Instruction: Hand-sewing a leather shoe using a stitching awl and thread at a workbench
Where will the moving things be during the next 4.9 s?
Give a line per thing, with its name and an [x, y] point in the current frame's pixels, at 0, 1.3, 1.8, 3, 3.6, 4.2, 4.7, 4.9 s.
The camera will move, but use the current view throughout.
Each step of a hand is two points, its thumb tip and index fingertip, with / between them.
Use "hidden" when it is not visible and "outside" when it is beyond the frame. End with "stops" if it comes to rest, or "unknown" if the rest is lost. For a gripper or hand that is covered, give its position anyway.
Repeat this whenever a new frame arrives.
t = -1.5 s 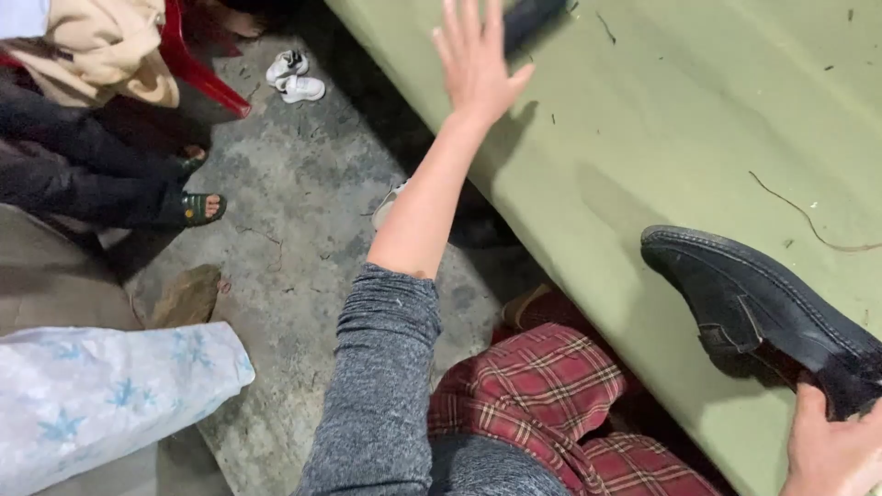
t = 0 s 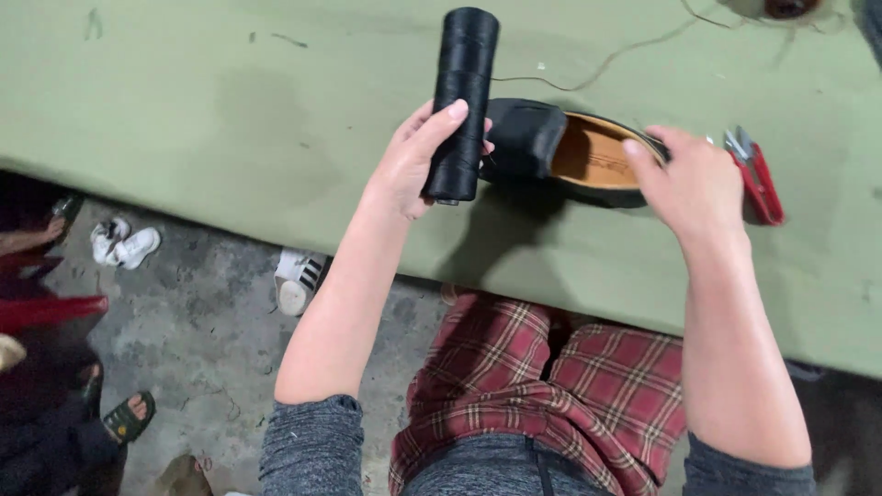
black leather loafer: [572, 152] [529, 152] stops
black thread spool: [460, 103] outside outside outside outside outside outside outside
length of black thread: hidden hidden hidden outside outside [411, 33] [423, 81] [438, 72]
left hand: [462, 105]/[477, 111] [750, 148]/[730, 87] [737, 151]/[756, 103] outside outside [265, 69]/[243, 101] [276, 98]/[275, 99] [386, 59]/[405, 19]
right hand: [633, 145]/[648, 133] [726, 184]/[768, 133] [825, 174]/[774, 170] outside/[855, 68] [716, 8]/outside outside [659, 35]/outside [715, 45]/[748, 9]

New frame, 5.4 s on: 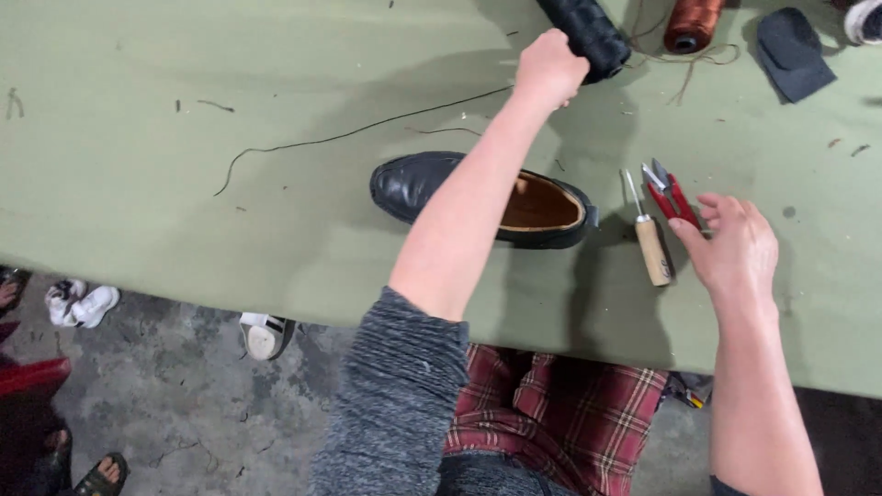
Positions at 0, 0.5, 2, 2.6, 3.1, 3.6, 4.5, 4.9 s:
black thread spool: [588, 30] [588, 30] [588, 30] [588, 30] [588, 30] [419, 72] outside outside
red thread snips: [671, 197] [710, 162] [503, 76] [538, 48] [633, 98] stops
length of black thread: [365, 128] [351, 136] hidden hidden [260, 90] [284, 146] [296, 147] [301, 142]
brown thread strand: [462, 131] [462, 131] [462, 131] [462, 131] [462, 131] [462, 131] [462, 131] [533, 111]
left hand: [567, 66]/[573, 62] [542, 22]/[542, 31] [315, 0]/outside unknown
right hand: [677, 220]/[702, 204] [712, 185]/[720, 174] [499, 91]/[510, 76] [532, 65]/[538, 60] [549, 88]/[580, 81] [453, 115]/[490, 116] [577, 10]/outside [586, 76]/[571, 83]

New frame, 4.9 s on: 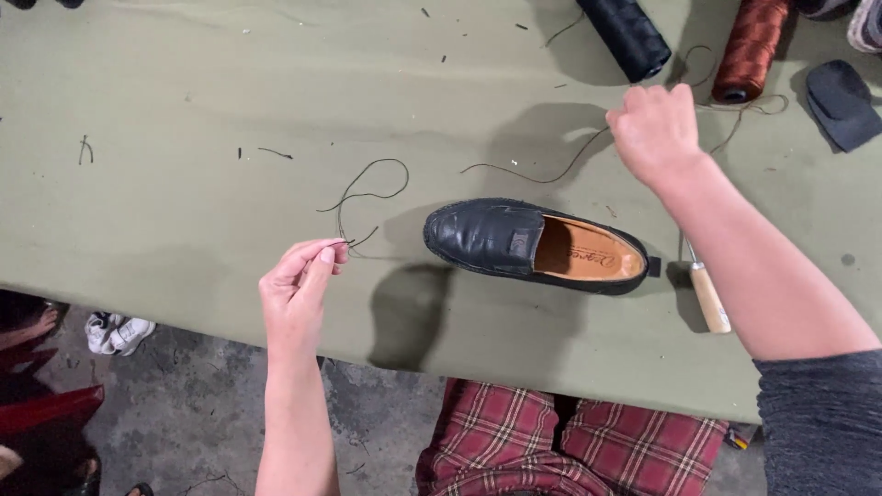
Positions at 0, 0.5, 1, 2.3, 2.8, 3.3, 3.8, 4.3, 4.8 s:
length of black thread: [361, 193] [371, 189] [420, 163] [810, 372] [865, 353] outside outside [867, 274] [876, 274]
brown thread strand: [576, 156] [664, 101] [679, 117] [679, 117] [679, 117] [679, 117] hidden hidden hidden
left hand: [327, 253]/[341, 245] [323, 249]/[339, 241] [421, 191]/[435, 184] [475, 256]/[484, 242] [560, 249]/[568, 236] [613, 241]/[618, 229] [674, 307]/[676, 297] [581, 239]/[594, 224] [552, 210]/[566, 223]
right hand: [628, 122]/[611, 127] [714, 64]/[696, 73] unknown

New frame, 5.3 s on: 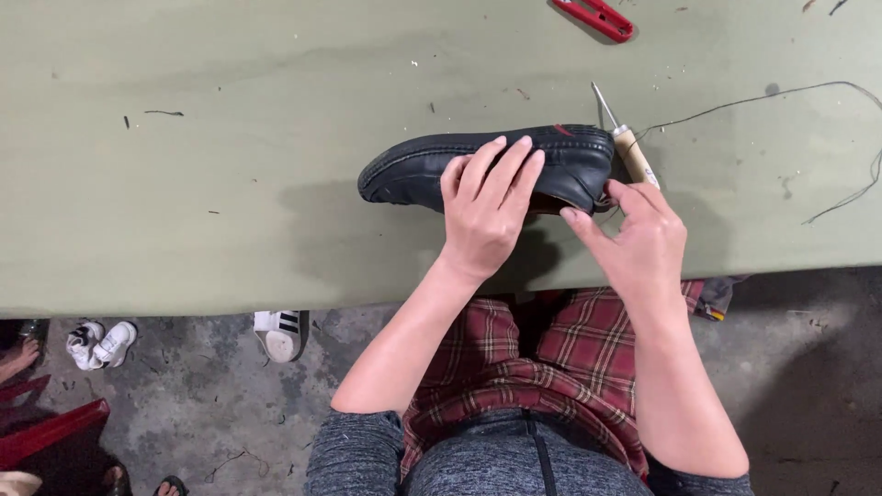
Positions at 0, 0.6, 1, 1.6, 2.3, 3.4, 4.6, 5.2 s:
black leather loafer: [485, 168] [486, 175] [474, 180] [494, 114] [558, 141] [548, 124] [543, 114] [554, 119]
length of black thread: [765, 96] [765, 95] [738, 104] [758, 113] [758, 130] [670, 149] [775, 109] [760, 106]
left hand: [525, 167]/[539, 154] [538, 188]/[541, 181] [543, 223]/[534, 202] [518, 182]/[510, 156] [508, 179]/[523, 169] [481, 190]/[488, 148] [486, 181]/[488, 162] [495, 191]/[492, 175]
right hand: [573, 212]/[604, 185] [592, 199]/[600, 182] [580, 209]/[587, 197] [507, 261]/[521, 254] [570, 203]/[579, 176] [563, 143]/[555, 115] [670, 122]/[667, 122] [625, 154]/[651, 140]

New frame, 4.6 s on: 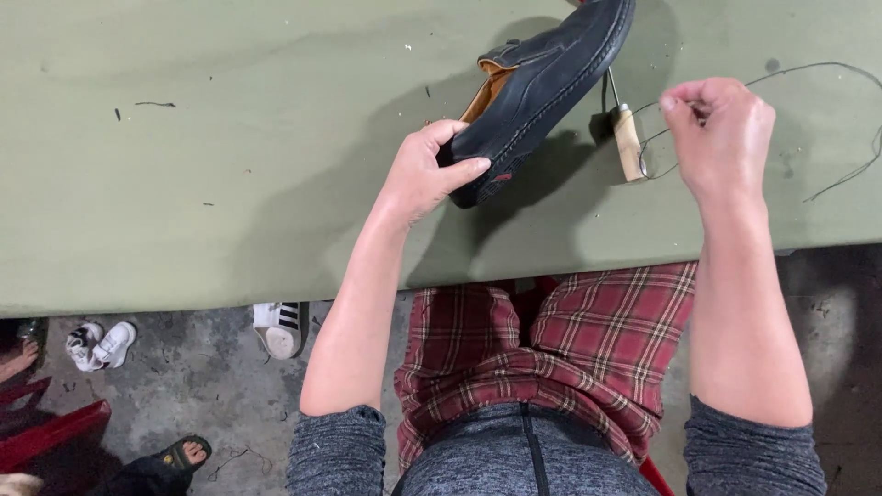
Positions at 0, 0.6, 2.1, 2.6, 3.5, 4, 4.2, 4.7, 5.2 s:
black leather loafer: [540, 94] [551, 99] [470, 82] [496, 164] [487, 157] [481, 146] [482, 148] [485, 156] [487, 158]
wooden-handled stitching awl: [626, 134] [623, 123] [641, 188] [655, 158] [612, 170] [615, 163] [596, 224] [552, 211] [555, 212]
length of black thread: [779, 73] [753, 68] stops
left hand: [484, 165]/[485, 146] [493, 175]/[490, 159] [548, 167]/[519, 144] [586, 177]/[565, 156] [568, 226]/[575, 205] [516, 148]/[529, 107] [536, 135]/[525, 119] [532, 163]/[525, 136] [530, 165]/[528, 142]
right hand: [669, 103]/[666, 103] [624, 138]/[650, 123] [597, 197]/[609, 192] [604, 169]/[627, 139] [591, 178]/[593, 152] [582, 171]/[601, 146] [582, 227]/[579, 218] [555, 221]/[550, 202] [555, 218]/[558, 195]

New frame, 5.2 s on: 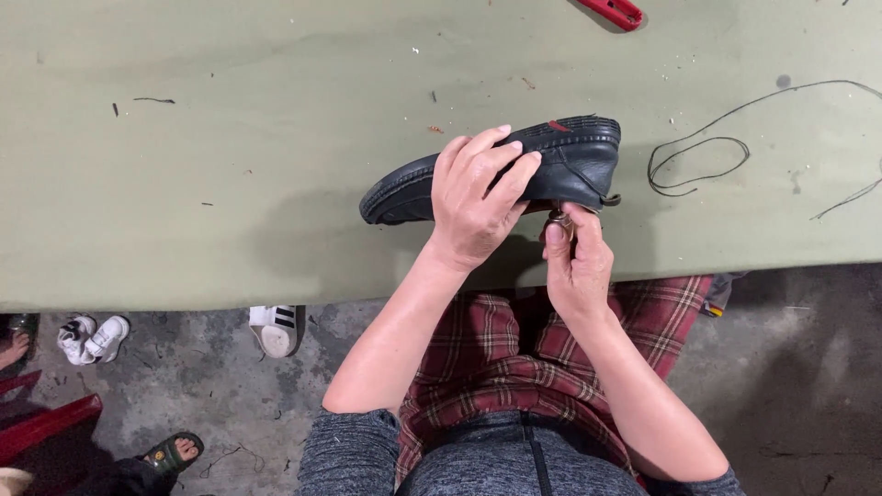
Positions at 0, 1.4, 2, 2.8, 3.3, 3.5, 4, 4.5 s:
black leather loafer: [493, 169] [490, 156] [486, 154] [489, 157] [490, 162] [490, 165] [480, 141] [472, 132]
wooden-handled stitching awl: [560, 223] [565, 203] [565, 190] [566, 200] [565, 206] [566, 211] [560, 158] [537, 123]
left hand: [536, 177]/[536, 154] [530, 139]/[530, 125] [528, 139]/[529, 113] [539, 143]/[536, 125] [537, 149]/[540, 135] [538, 154]/[538, 138] [495, 91]/[510, 79] [475, 86]/[503, 79]
right hand: [559, 229]/[562, 206] [560, 212]/[566, 188] [558, 192]/[561, 170] [561, 200]/[563, 178] [561, 207]/[562, 188] [562, 210]/[563, 190] [559, 176]/[558, 138] [544, 130]/[537, 108]

